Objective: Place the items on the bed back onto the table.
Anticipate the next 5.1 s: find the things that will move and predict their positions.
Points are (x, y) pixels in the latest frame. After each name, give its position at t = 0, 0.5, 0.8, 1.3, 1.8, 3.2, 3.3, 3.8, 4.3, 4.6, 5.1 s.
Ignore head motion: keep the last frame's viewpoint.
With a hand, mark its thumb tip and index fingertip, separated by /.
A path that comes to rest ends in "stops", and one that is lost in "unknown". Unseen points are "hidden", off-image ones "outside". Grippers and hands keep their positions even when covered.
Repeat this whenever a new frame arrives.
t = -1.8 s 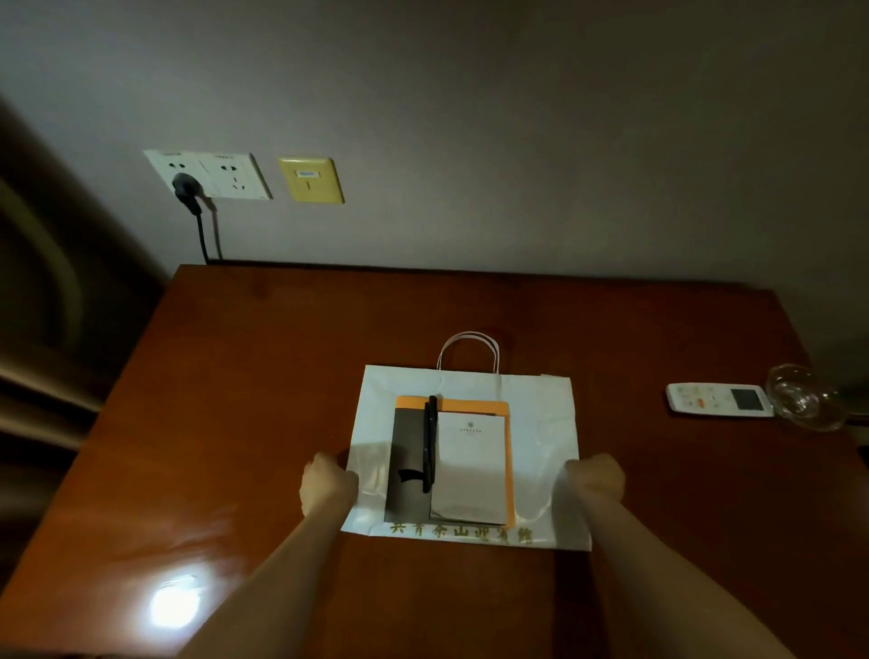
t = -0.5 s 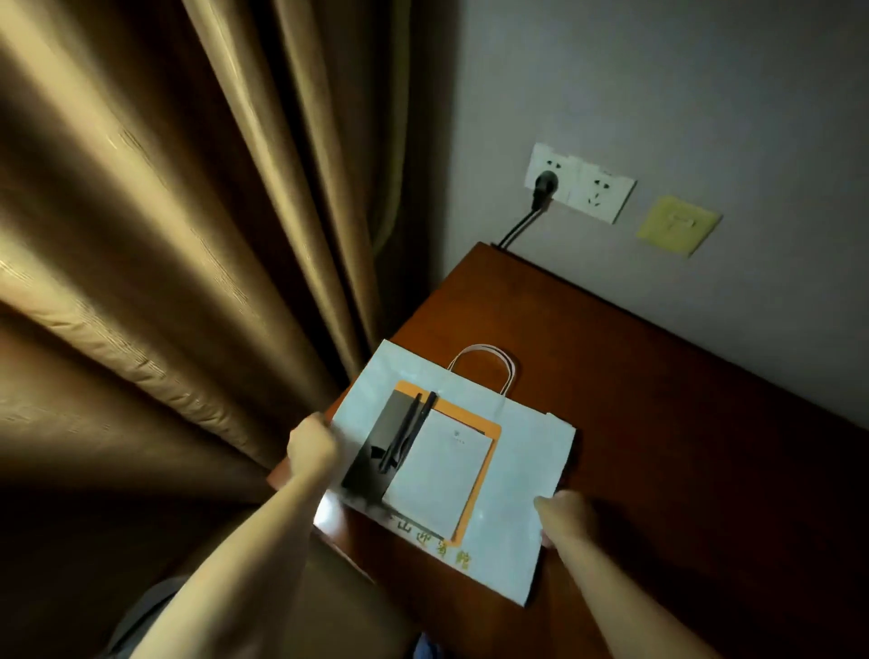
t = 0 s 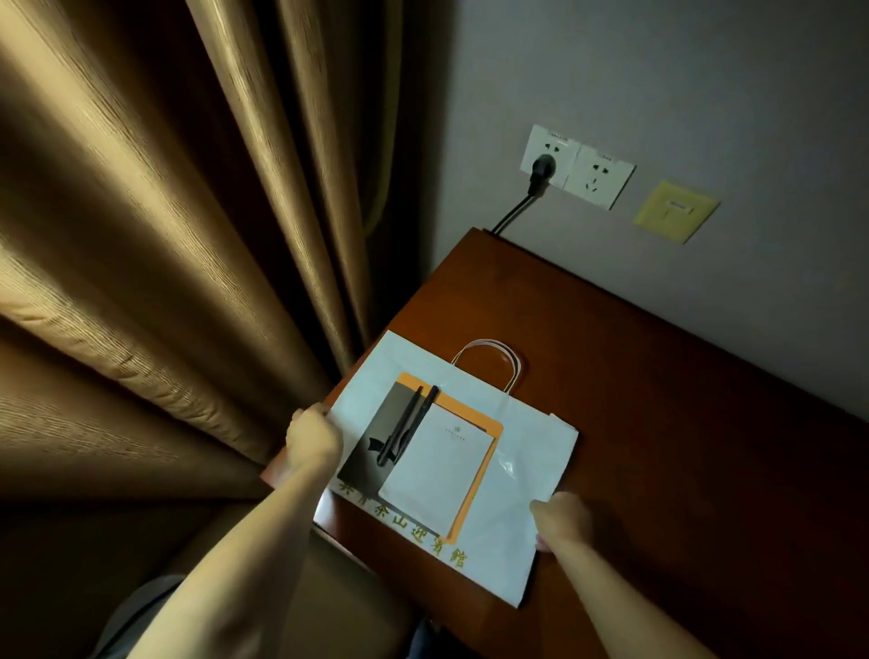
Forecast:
white paper bag with notepad and pens: (443, 459) (449, 440) stops
left hand: (322, 421)/(323, 407) (551, 454)/(557, 439) outside unknown
right hand: (539, 505)/(538, 516) (681, 573)/(671, 566) outside unknown

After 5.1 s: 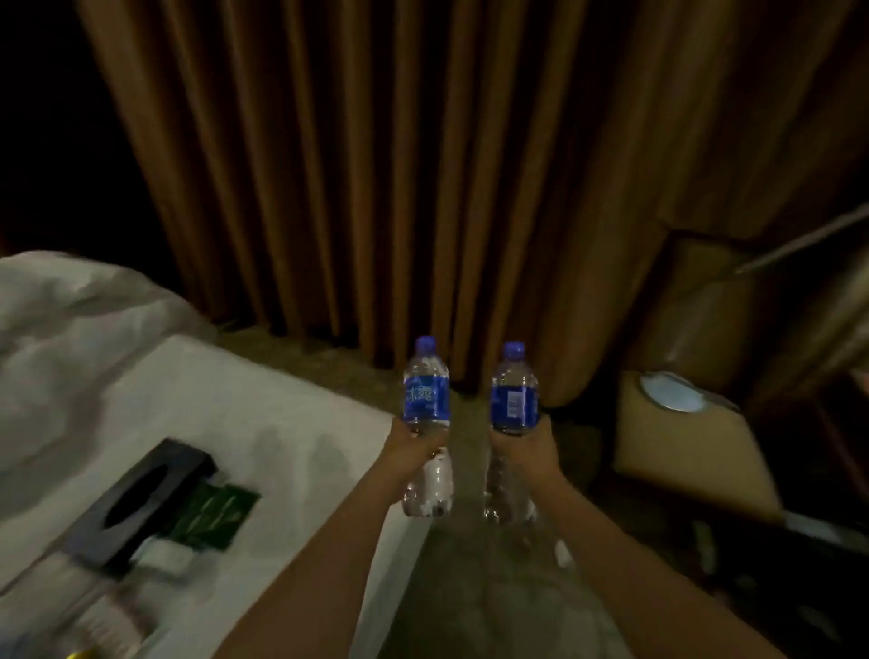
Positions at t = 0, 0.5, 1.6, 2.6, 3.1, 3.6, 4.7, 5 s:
water bottle with blue cap: (426, 424) (734, 384) outside outside outside outside outside outside
water bottle with blue cap: (513, 428) (845, 433) outside outside outside outside outside outside
left hand: (449, 441)/(431, 421) (753, 403)/(728, 386) outside outside outside outside outside outside
right hand: (483, 437)/(513, 416) (804, 422)/(851, 422) outside unknown

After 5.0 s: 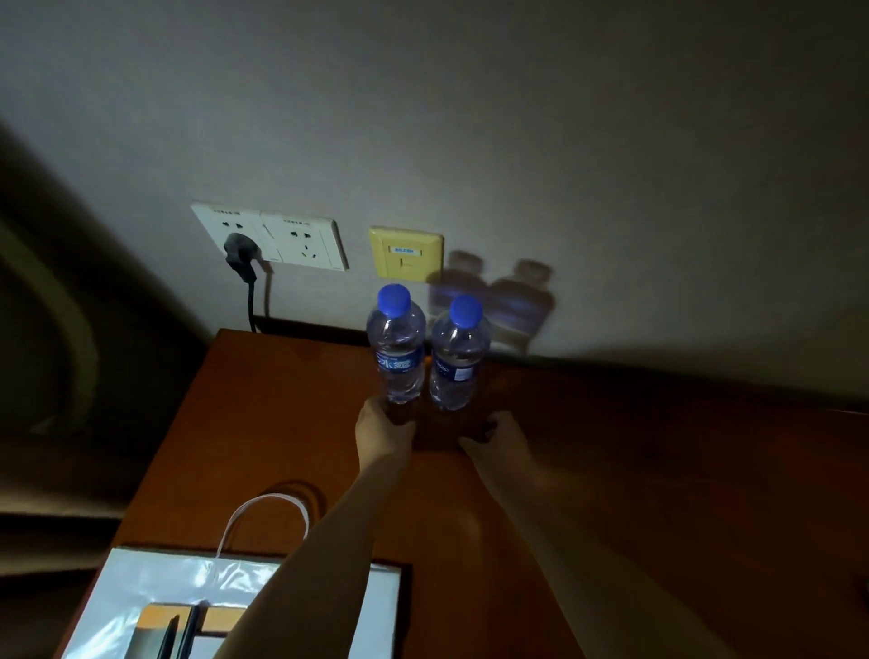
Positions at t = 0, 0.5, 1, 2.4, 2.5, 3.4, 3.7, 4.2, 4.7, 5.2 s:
left hand: (411, 424)/(386, 397) (604, 579)/(588, 546) outside unknown
right hand: (455, 437)/(481, 415) outside/(718, 617) unknown

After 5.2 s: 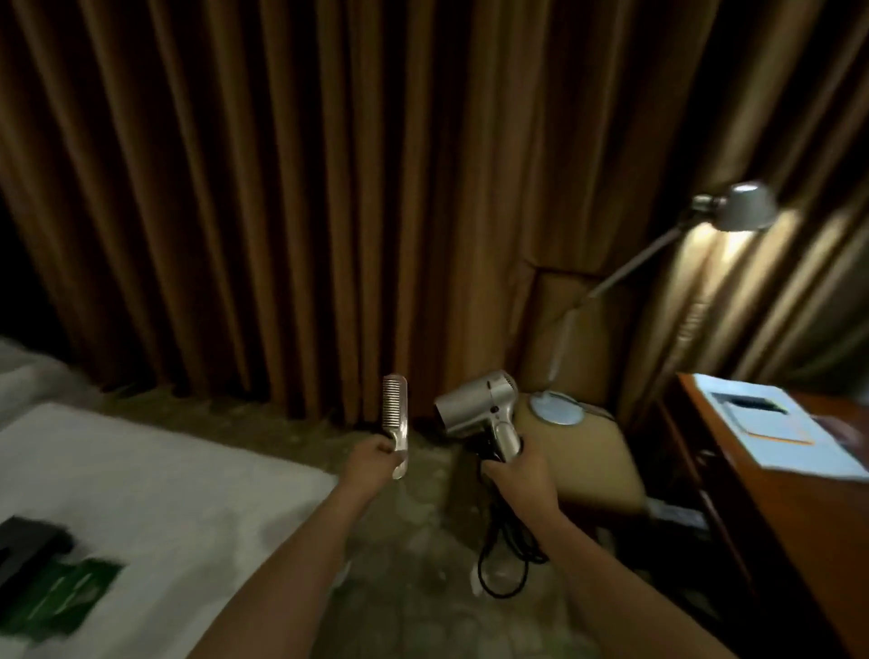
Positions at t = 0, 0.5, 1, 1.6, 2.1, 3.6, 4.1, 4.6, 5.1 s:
silver hair dryer with black cord: (486, 405) (705, 406) (811, 423) outside outside outside stops
clear plastic comb: (395, 419) (641, 386) (750, 385) outside outside (863, 428) outside outside outside
left hand: (404, 456)/(402, 459) (633, 415)/(631, 411) (733, 411)/(734, 405) (856, 403)/(852, 403) (865, 404)/(865, 403) (839, 415)/(846, 419) (851, 413)/(860, 416) outside outside
right hand: (482, 463)/(504, 448) (682, 446)/(714, 445) (780, 452)/(810, 455) outside outside (859, 443)/(865, 434) outside outside outside

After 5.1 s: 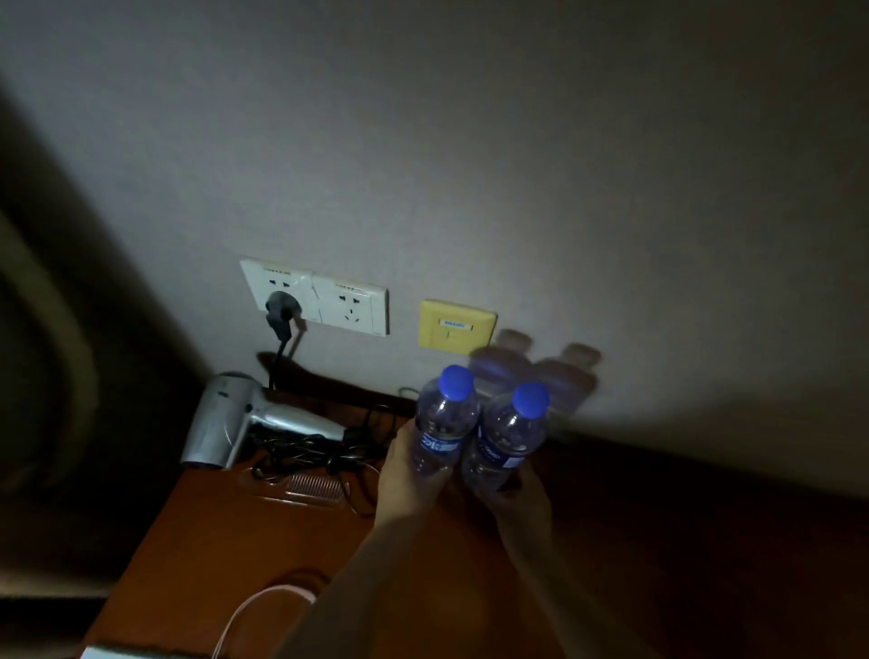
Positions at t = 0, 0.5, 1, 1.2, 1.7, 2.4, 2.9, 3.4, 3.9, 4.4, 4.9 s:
water bottle with blue cap: (443, 424) (435, 413) (425, 414) stops
water bottle with blue cap: (504, 439) (491, 429) (484, 430) stops
left hand: (455, 468)/(429, 420) (427, 477)/(410, 431) outside outside unknown
right hand: (469, 483)/(490, 457) (470, 500)/(493, 463) outside outside unknown

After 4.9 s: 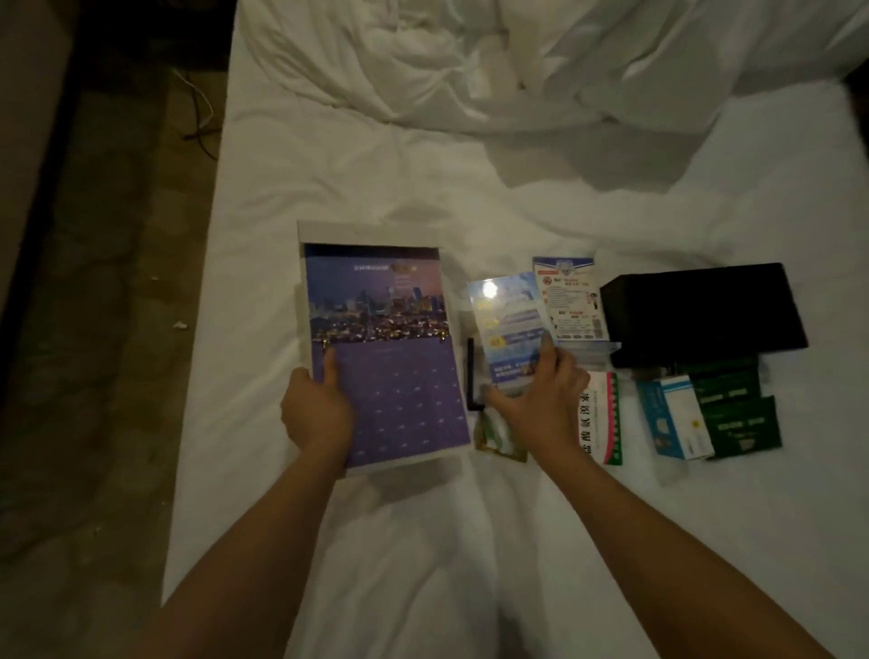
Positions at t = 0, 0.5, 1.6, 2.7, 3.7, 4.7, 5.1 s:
blue acrylic sign stand: (513, 330) (623, 363) hidden hidden hidden hidden hidden
left hand: (324, 346)/(321, 382) (274, 332)/(282, 388) unknown
right hand: (483, 380)/(550, 325) (567, 467)/(683, 388) unknown

